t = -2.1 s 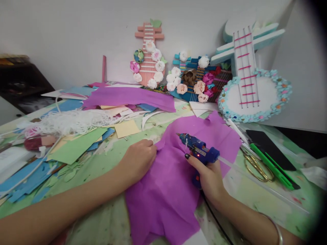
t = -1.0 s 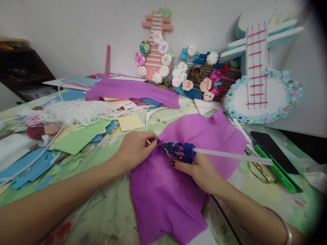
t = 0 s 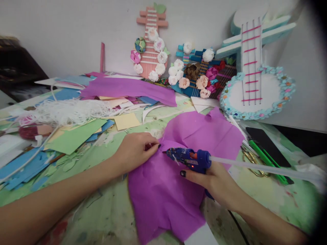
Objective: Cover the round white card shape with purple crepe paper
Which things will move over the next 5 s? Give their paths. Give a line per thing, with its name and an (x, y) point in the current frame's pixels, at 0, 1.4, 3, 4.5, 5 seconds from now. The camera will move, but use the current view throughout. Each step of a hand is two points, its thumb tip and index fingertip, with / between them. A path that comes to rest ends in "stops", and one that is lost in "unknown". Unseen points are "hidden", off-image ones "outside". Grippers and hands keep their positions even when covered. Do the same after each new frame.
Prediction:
blue hot glue gun: (194, 160) (212, 161) (308, 229) stops
white card shape with purple crepe paper attached: (173, 177) (173, 175) (174, 171) (188, 176) (210, 185)
left hand: (158, 145)/(161, 147) (155, 142)/(164, 144) (160, 145)/(162, 139) (145, 228)/(179, 168) (173, 212)/(195, 155)
right hand: (183, 172)/(177, 161) (196, 170)/(190, 157) unknown

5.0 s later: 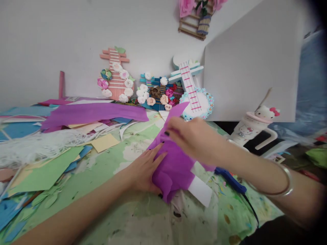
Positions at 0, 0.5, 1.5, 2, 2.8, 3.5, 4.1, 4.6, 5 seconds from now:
white card shape with purple crepe paper attached: (174, 165) (171, 161) (168, 166) (158, 165) (160, 167) (163, 170) (156, 139) (146, 156) (145, 167)
right hand: (171, 133)/(169, 134) (146, 178)/(140, 174) (135, 194)/(133, 192) (133, 200)/(130, 194) (169, 173)/(167, 171) (184, 179)/(181, 152) (183, 152)/(173, 141) (189, 162)/(173, 154) (188, 165)/(173, 160)

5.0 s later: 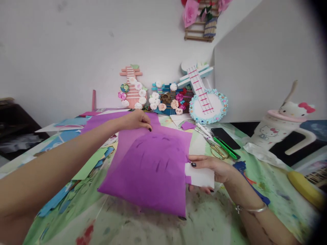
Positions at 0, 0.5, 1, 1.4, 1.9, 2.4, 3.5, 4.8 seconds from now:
white card shape with purple crepe paper attached: (153, 167) (154, 175) (154, 176) (155, 175) (155, 175) (158, 171) (157, 176) (163, 151)
left hand: (151, 128)/(150, 130) (140, 128)/(140, 128) (141, 135)/(141, 135) (143, 137)/(143, 137) (168, 137)/(169, 136) (175, 144)/(172, 146) (173, 151)/(167, 151) (181, 131)/(168, 127)
right hand: (193, 166)/(180, 162) (190, 168)/(180, 166) (188, 168)/(179, 168) (189, 168)/(179, 167) (189, 168)/(179, 167) (191, 166)/(179, 164) (192, 168)/(182, 168) (188, 147)/(184, 134)

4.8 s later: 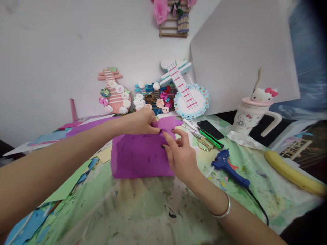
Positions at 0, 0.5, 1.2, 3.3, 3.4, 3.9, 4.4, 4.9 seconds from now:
white card shape with purple crepe paper attached: (143, 154) (138, 157) (137, 160) (139, 159) (137, 164) (139, 165) (141, 164) (142, 164)
left hand: (160, 130)/(145, 128) (152, 132)/(137, 132) (145, 142)/(152, 137) (149, 183)/(155, 180) (151, 186)/(157, 181) (148, 188)/(159, 182) (151, 183)/(158, 175) (153, 182)/(158, 178)
right hand: (169, 145)/(164, 133) (157, 147)/(155, 139) (160, 149)/(153, 141) (158, 174)/(157, 172) (160, 177)/(159, 176) (170, 175)/(160, 165) (169, 178)/(160, 176) (226, 173)/(238, 165)

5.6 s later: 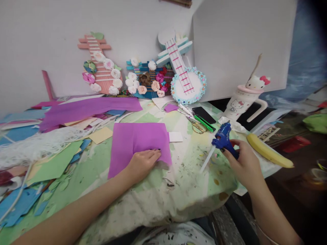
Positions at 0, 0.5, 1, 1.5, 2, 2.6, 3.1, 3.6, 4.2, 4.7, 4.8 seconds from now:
blue hot glue gun: (224, 139) (189, 160) (175, 154) (176, 153) (190, 152) (216, 146) (212, 149) stops
left hand: (157, 158)/(161, 154) (152, 150)/(153, 149) (152, 150)/(153, 150) (152, 150)/(153, 150) (156, 160)/(161, 154) (160, 167)/(163, 160) (162, 169)/(164, 158) (161, 177)/(161, 160) (155, 184)/(157, 158) (140, 170)/(147, 156) (116, 155)/(132, 144)
right hand: (223, 150)/(227, 143) (186, 170)/(184, 166) (174, 162)/(179, 167) (175, 161)/(180, 164) (187, 161)/(192, 166) (217, 156)/(221, 151) (194, 159)/(180, 145) (172, 159)/(161, 149) (171, 159)/(158, 150) (163, 164)/(153, 153) (167, 161)/(157, 147)

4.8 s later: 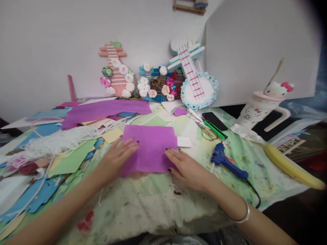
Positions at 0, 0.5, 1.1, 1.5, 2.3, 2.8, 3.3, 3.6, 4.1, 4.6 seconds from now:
blue hot glue gun: (224, 159) (224, 159) (224, 159) (222, 157) (230, 153) (188, 151) (189, 149) (180, 149) (190, 147) (195, 144)
white card shape with purple crepe paper attached: (150, 148) (150, 146) (158, 138) (163, 139) (163, 136) stops
left hand: (126, 155)/(141, 146) (128, 153)/(141, 146) (155, 154)/(161, 150) (161, 156)/(164, 158) (160, 140)/(159, 140) stops
right hand: (175, 166)/(165, 151) (166, 170)/(159, 154) (188, 144)/(181, 138) (224, 166)/(230, 154) (229, 166)/(228, 155) (187, 155)/(193, 164) (186, 154)/(190, 161) (179, 154)/(181, 158) (187, 152)/(191, 158) (192, 148)/(198, 155)

